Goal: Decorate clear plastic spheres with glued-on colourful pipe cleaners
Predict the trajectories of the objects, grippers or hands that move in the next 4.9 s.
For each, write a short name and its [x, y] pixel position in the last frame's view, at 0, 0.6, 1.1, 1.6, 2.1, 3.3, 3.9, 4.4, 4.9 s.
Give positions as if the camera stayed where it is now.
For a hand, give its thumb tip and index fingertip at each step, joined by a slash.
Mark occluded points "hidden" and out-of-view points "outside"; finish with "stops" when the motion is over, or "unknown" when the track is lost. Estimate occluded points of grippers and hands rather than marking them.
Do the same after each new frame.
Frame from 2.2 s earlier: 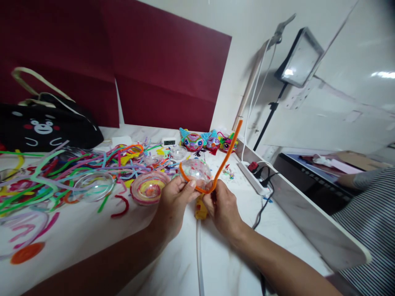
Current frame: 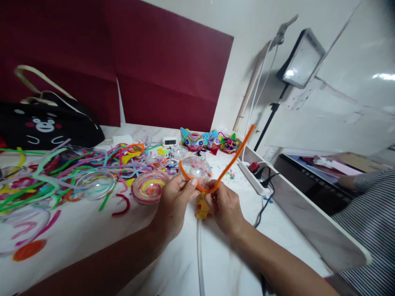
clear plastic sphere shell: [196, 171] [198, 173] [199, 173] [196, 169] [197, 170] [196, 170] [197, 171] [198, 172] [192, 163]
left hand: [202, 178]/[200, 178] [202, 179]/[200, 181] [202, 180]/[200, 182] [200, 175]/[197, 175] [201, 178]/[200, 177] [202, 177]/[198, 178] [201, 179]/[199, 179] [202, 179]/[200, 180] [196, 168]/[193, 169]

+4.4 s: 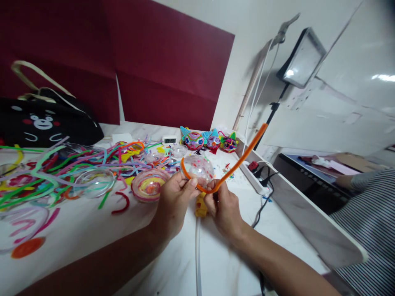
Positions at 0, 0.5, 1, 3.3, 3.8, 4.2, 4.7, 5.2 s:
clear plastic sphere shell: [198, 170] [193, 161] [195, 164] [192, 161] [192, 162] [193, 164] stops
long orange pipe cleaner: [220, 183] [215, 176] [219, 179] [211, 172] [212, 172] [214, 172] [218, 180] [218, 177]
left hand: [202, 178]/[200, 178] [197, 166]/[193, 168] [200, 168]/[195, 170] [191, 166]/[191, 164] [195, 167]/[192, 166] [196, 167]/[192, 168] [200, 171]/[196, 171] [201, 169]/[199, 170]
right hand: [210, 192]/[209, 192] [211, 184]/[213, 187] [242, 159]/[245, 162] unknown

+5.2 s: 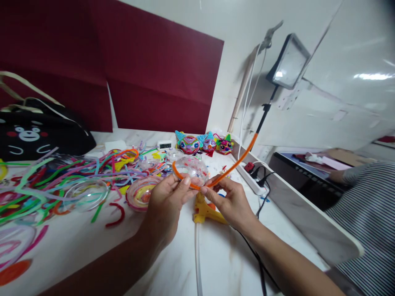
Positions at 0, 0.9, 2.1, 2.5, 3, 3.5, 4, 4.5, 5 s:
clear plastic sphere shell: [191, 170] [192, 177] stops
left hand: [196, 176]/[195, 176] [206, 187]/[200, 177] [206, 187]/[197, 181] [205, 188]/[197, 181] [203, 193]/[197, 186] [201, 195]/[198, 192] [198, 196]/[196, 197] [201, 194]/[196, 188] [201, 190]/[197, 186]

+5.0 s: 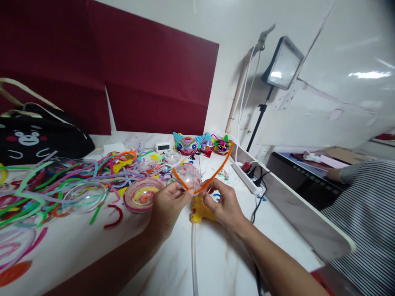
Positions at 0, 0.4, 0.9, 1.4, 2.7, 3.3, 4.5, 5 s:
long orange pipe cleaner: [206, 185] [209, 188] [205, 189] [203, 192] [208, 191] [211, 198] [202, 183] [197, 180]
left hand: [196, 190]/[193, 187] [198, 194]/[195, 191] [197, 200]/[195, 196] [195, 201]/[194, 197] [198, 199]/[196, 195] [199, 199]/[197, 195] [196, 191]/[193, 186] [193, 186]/[190, 181]
right hand: [204, 191]/[203, 193] [208, 189]/[203, 190] [204, 192]/[203, 196] [204, 193]/[203, 197] [207, 193]/[207, 194] [204, 193]/[205, 195] [225, 170]/[228, 170] [216, 200]/[227, 205]

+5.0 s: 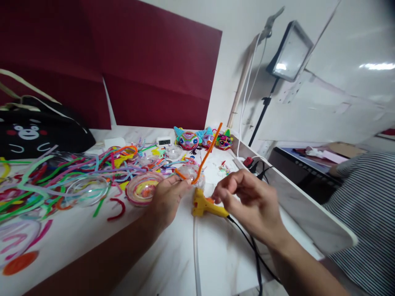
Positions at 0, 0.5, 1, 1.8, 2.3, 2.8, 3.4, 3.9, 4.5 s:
clear plastic sphere shell: [189, 177] [192, 177] [189, 171] [186, 168] [187, 171] [187, 173] [185, 175] [183, 177] [183, 178]
long orange pipe cleaner: [199, 174] [202, 176] [207, 181] [200, 174] [202, 174] [201, 178] stops
left hand: [194, 180]/[191, 175] [197, 184]/[192, 179] [196, 183]/[191, 179] [197, 183]/[190, 177] [197, 185]/[193, 180] [197, 187]/[193, 182] [198, 190]/[194, 185] [197, 194]/[195, 195] [197, 195]/[198, 199]

